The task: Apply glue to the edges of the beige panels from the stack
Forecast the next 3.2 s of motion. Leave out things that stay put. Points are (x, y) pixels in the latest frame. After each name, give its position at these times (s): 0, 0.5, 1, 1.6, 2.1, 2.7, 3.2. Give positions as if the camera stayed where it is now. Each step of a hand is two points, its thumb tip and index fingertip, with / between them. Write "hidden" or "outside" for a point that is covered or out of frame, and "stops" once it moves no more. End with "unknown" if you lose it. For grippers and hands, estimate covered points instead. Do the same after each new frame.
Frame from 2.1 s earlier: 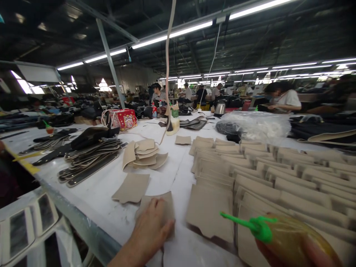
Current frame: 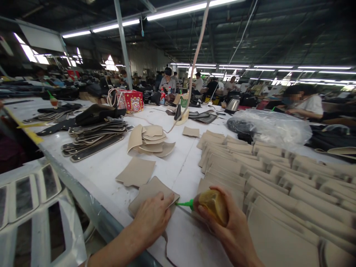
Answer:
glue bottle with green nozzle: (210, 206) (211, 206) (207, 215) (208, 227) (207, 230) stops
right hand: (202, 203)/(210, 187) (204, 207)/(212, 190) (202, 213)/(208, 195) (200, 227)/(207, 205) (198, 233)/(206, 209) stops

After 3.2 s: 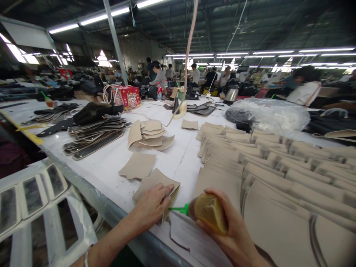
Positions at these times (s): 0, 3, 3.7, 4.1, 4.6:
beige panel: (156, 188) (187, 126) (189, 124) stops
beige panel: (138, 165) (138, 165) (138, 165) (138, 163) (132, 172)
left hand: (169, 195)/(175, 186) (186, 122)/(187, 123) (195, 146)/(194, 146) (143, 174)/(140, 165) (139, 180)/(148, 175)

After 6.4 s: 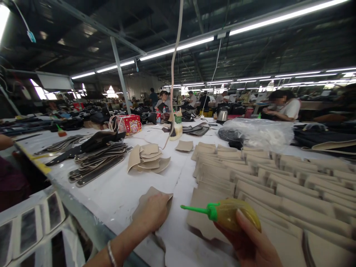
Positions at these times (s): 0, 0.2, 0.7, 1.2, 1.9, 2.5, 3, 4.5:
glue bottle with green nozzle: (234, 216) (221, 212) (198, 208) (198, 206) (200, 205) (194, 216) (197, 219) (196, 229)
left hand: (163, 207)/(170, 204) (165, 214)/(176, 205) (164, 213)/(174, 207) (166, 213)/(173, 209) (167, 214)/(173, 209) (166, 213)/(173, 208) stops
right hand: (236, 209)/(229, 202) (220, 208)/(224, 195) (189, 211)/(197, 192) (191, 207)/(197, 192) (192, 206)/(200, 193) (188, 214)/(194, 199) (187, 222)/(193, 205) (191, 229)/(197, 209)

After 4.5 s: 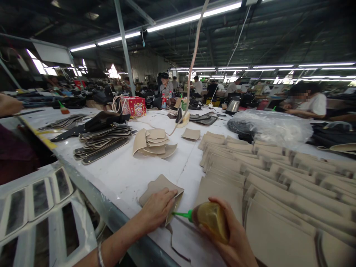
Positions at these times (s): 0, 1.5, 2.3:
glue bottle with green nozzle: (210, 220) (206, 224) (213, 201)
right hand: (204, 219)/(211, 199) (201, 226)/(208, 204) (206, 204)/(212, 187)

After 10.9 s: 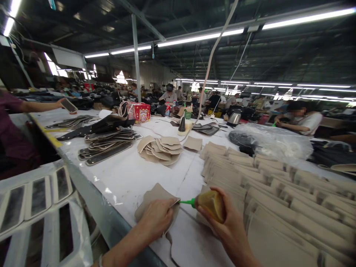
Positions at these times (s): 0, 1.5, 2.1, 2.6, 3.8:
glue bottle with green nozzle: (210, 205) (208, 208) (205, 221) (208, 218) (212, 203)
right hand: (202, 205)/(211, 189) (203, 205)/(208, 194) (202, 217)/(205, 204) (202, 222)/(206, 206) (204, 206)/(210, 190)

